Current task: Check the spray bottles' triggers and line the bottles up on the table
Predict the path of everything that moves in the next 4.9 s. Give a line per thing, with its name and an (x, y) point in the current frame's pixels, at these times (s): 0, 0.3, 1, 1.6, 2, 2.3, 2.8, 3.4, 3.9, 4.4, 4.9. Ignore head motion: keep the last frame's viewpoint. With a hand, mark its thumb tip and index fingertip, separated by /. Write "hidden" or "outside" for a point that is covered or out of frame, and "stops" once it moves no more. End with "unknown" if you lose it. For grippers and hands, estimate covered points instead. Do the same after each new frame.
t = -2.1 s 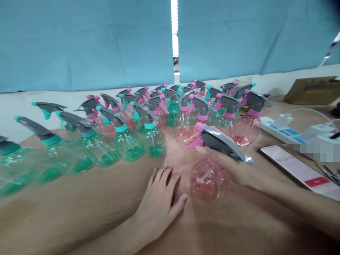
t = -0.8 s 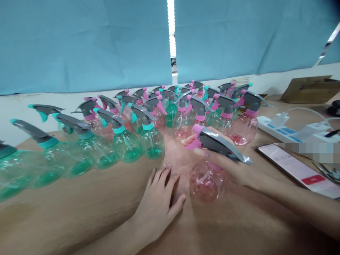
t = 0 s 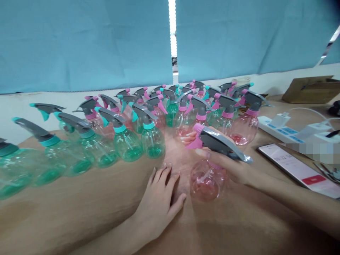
right hand: (198, 152)/(202, 148) (198, 153)/(201, 148) (197, 153)/(198, 155) (198, 151)/(200, 155) (198, 151)/(206, 153) (198, 150)/(210, 153) (199, 148)/(210, 155) (198, 149)/(207, 154) (198, 150)/(205, 156) (199, 151)/(210, 155) (198, 151)/(204, 153)

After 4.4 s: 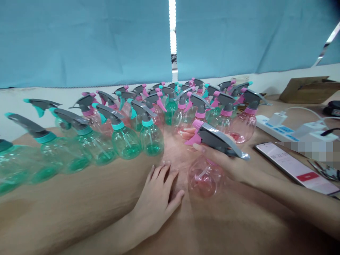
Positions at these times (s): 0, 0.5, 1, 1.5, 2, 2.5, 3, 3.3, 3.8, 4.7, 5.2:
pale pink spray bottle: (208, 166) (208, 166) (208, 165) (210, 164) (211, 163) (211, 164) (214, 162) (192, 145) (176, 131) (175, 127) (175, 127)
right hand: (198, 148)/(209, 152) (196, 148)/(203, 150) (198, 147)/(211, 152) (199, 144)/(210, 149) (196, 145)/(206, 146) (194, 146)/(200, 146) (211, 183)/(209, 153) (189, 158)/(195, 146) (171, 137)/(178, 127) (205, 130)/(210, 121) (192, 125)/(200, 120)

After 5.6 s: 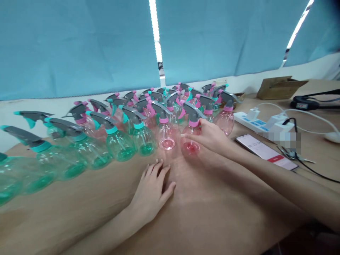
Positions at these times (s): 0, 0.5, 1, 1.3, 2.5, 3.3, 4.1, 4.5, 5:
deeper pink spray bottle: (192, 132) (211, 162) (202, 169) (182, 164) (178, 157) stops
right hand: (184, 135)/(194, 130) (207, 157)/(207, 145) (190, 145)/(191, 146) (175, 146)/(186, 150) (175, 145)/(174, 146) (178, 147)/(177, 146) unknown

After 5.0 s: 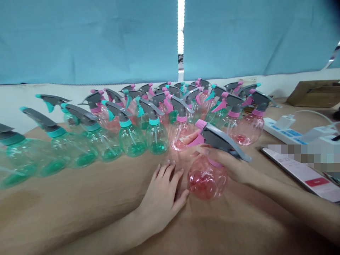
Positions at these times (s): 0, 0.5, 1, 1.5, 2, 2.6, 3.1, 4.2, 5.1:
right hand: (199, 151)/(195, 153) (198, 149)/(197, 150) (199, 147)/(201, 154) (199, 149)/(198, 151) (199, 149)/(196, 150) (199, 149)/(198, 148) (199, 149)/(198, 149) (200, 146)/(206, 153) (199, 145)/(197, 146)

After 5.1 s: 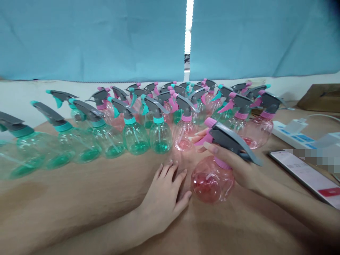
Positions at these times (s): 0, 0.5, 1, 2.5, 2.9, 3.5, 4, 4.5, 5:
right hand: (205, 145)/(203, 146) (205, 146)/(203, 149) (204, 148)/(202, 146) (203, 150)/(211, 151) (203, 150)/(220, 154) (203, 148)/(202, 136) (202, 149)/(202, 140) (201, 151)/(204, 147) (198, 154)/(200, 152)

